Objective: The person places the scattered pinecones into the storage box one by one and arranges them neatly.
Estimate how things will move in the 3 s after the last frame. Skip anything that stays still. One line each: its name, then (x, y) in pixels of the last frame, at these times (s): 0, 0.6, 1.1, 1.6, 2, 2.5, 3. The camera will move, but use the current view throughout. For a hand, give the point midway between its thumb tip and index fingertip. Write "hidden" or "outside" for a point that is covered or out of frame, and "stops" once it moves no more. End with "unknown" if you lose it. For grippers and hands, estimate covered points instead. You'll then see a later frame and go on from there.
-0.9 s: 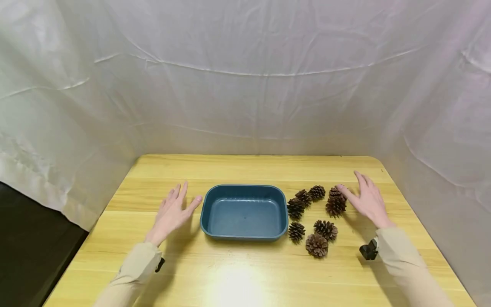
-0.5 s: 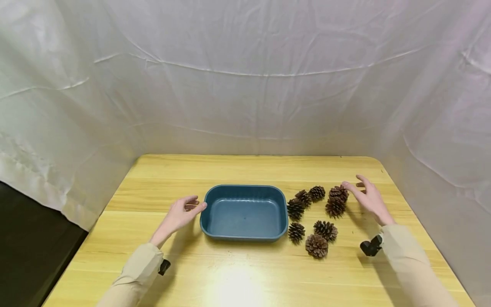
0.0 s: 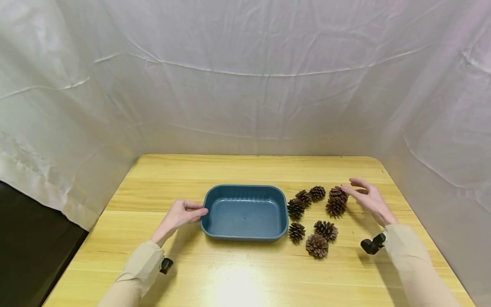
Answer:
brown pinecone: (338, 195) (338, 195) (339, 195) (339, 195) (338, 195) (337, 190) (333, 183)
right hand: (349, 183) (345, 186) (344, 188) (341, 188) (341, 189) (340, 184) (335, 177)

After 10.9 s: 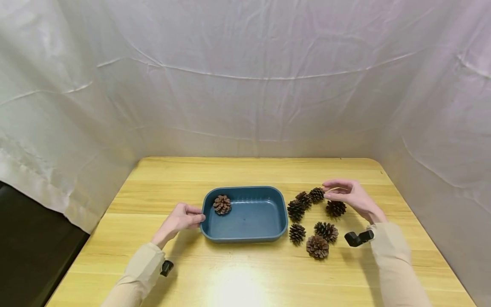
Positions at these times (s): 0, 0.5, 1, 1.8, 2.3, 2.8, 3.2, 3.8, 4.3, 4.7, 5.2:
brown pinecone: (335, 208) (335, 208) (335, 208) (336, 208) (336, 209) (336, 208) (336, 208) (335, 205) (331, 199) (328, 197) (320, 195)
right hand: (325, 190) (336, 196) (339, 202) (333, 207) (333, 209) (334, 209) (335, 209) (334, 205) (329, 200) (326, 197) (318, 194)

